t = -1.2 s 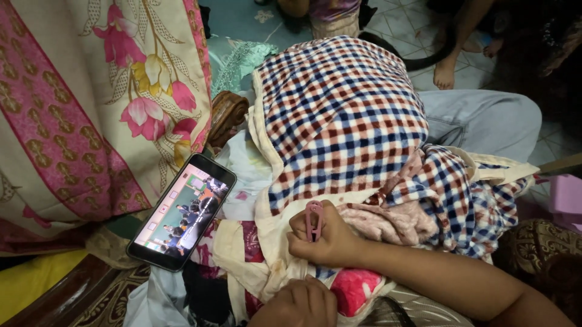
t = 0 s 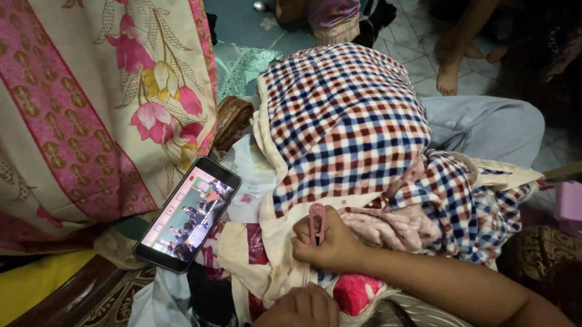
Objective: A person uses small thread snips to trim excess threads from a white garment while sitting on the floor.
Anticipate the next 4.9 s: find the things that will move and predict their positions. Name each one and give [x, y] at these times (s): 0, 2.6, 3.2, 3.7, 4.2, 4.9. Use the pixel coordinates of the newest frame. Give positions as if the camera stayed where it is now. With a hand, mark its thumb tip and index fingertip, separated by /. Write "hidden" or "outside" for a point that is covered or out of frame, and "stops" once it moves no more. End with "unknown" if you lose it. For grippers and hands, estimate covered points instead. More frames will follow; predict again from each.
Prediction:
pink thread snips: [317, 225] [369, 229] [358, 215] [369, 202] [379, 194] [336, 198]
left hand: [312, 277]/[312, 289] [310, 274]/[317, 259] unknown
right hand: [293, 242]/[323, 243] [380, 180]/[362, 238] [362, 166]/[351, 205] [394, 163]/[359, 200] [385, 176]/[377, 188] [363, 193]/[334, 191]

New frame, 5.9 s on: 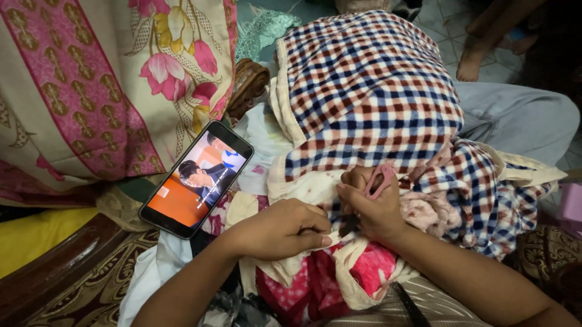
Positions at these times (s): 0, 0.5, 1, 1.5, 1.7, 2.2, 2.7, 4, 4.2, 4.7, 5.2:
left hand: [326, 237]/[316, 247] [326, 239]/[326, 249] [325, 241]/[325, 249] [326, 242]/[322, 249] [326, 242]/[322, 250] [326, 244]/[314, 251] [326, 244]/[312, 252] [325, 249]/[309, 256] [324, 250]/[309, 257] [323, 252]/[309, 259] [325, 252]/[305, 258]

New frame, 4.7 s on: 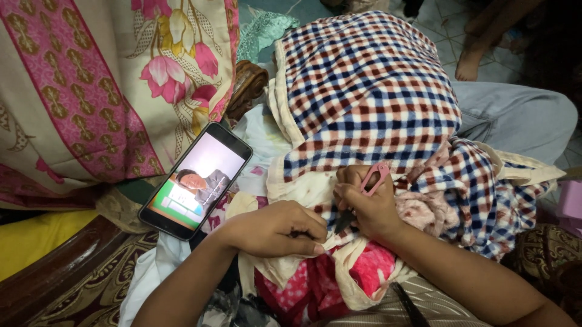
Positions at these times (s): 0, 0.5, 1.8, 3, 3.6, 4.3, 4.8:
left hand: [323, 249]/[309, 256] [325, 250]/[305, 255] [325, 253]/[304, 259] [324, 258]/[300, 263] [339, 256]/[307, 253] [320, 244]/[306, 254] [319, 245]/[316, 253]
right hand: [332, 183]/[351, 204] [332, 184]/[350, 204] [329, 189]/[353, 209] [324, 196]/[347, 212] [373, 161]/[356, 179] [363, 158]/[354, 191] [329, 173]/[348, 205]

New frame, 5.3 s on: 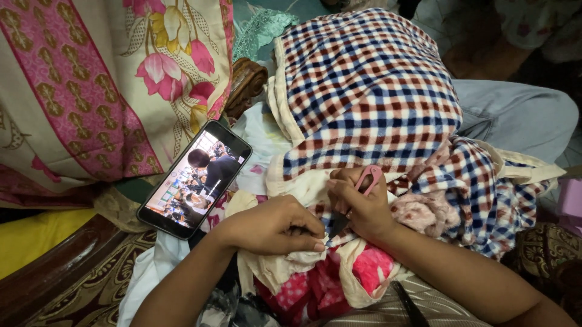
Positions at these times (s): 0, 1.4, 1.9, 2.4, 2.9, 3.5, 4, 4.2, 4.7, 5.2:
pink thread snips: [356, 199] [356, 199] [355, 199] [352, 198] [359, 194] [353, 195] [345, 201] [343, 203] [344, 197] [341, 198]
left hand: [321, 244]/[319, 251] [320, 248]/[312, 255] [318, 250]/[311, 258] [316, 251]/[316, 257] [317, 260]/[316, 260] [312, 257]/[308, 259] stops
right hand: [326, 183]/[346, 211] [326, 183]/[344, 211] [325, 184]/[344, 212] [324, 179]/[343, 207] [339, 162]/[351, 189] [334, 159]/[343, 195] [321, 175]/[336, 205] [316, 178]/[332, 208] [319, 171]/[335, 200] [316, 171]/[330, 201]

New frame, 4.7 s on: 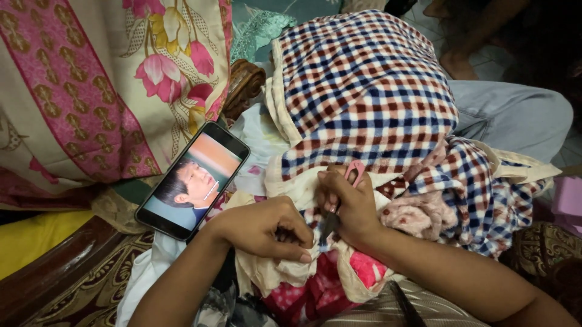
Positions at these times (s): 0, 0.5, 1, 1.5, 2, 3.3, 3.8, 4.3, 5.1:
pink thread snips: [342, 198] [339, 199] [339, 199] [337, 201] [334, 201] [336, 192] [339, 205] [337, 205] [330, 208]
left hand: [312, 257]/[302, 263] [312, 257]/[303, 262] [309, 262]/[305, 263] [310, 265]/[303, 265] [309, 265]/[302, 262] [302, 270]/[282, 262] [293, 281]/[275, 280] [295, 283]/[278, 283] [292, 289]/[280, 288]
right hand: [317, 172]/[333, 201] [314, 172]/[329, 202] [315, 173]/[329, 201] [310, 177]/[326, 205] [309, 179]/[322, 209] [361, 151]/[330, 182] [316, 181]/[329, 209] [314, 181]/[326, 209] [305, 187]/[322, 214]

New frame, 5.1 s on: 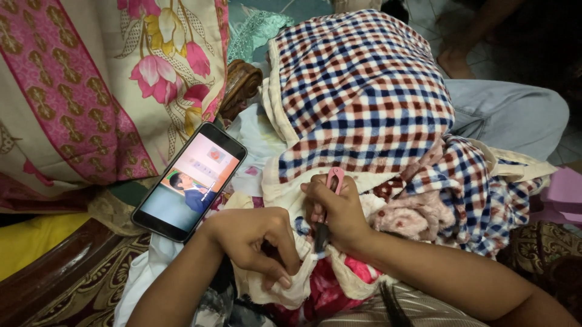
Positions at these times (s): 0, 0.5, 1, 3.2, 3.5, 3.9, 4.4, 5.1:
pink thread snips: [328, 205] [328, 206] [326, 209] hidden hidden hidden [450, 176] [369, 149]
checkered fleece cloth with cream trim: [367, 130] [367, 130] [367, 131] [377, 169] [375, 149] [369, 146] [375, 143] [373, 135]
left hand: [291, 286]/[279, 286] [291, 286]/[277, 285] [290, 287]/[273, 287] [337, 293]/[346, 289] [323, 277]/[325, 264] [315, 237]/[320, 164] [280, 256]/[269, 257] [327, 217]/[345, 200]
right hand: [303, 185]/[320, 211] [306, 183]/[317, 210] [301, 188]/[313, 218] [550, 175]/[522, 182] [483, 157]/[476, 136] [568, 194]/[556, 129] [512, 139]/[434, 137] [366, 160]/[355, 134]

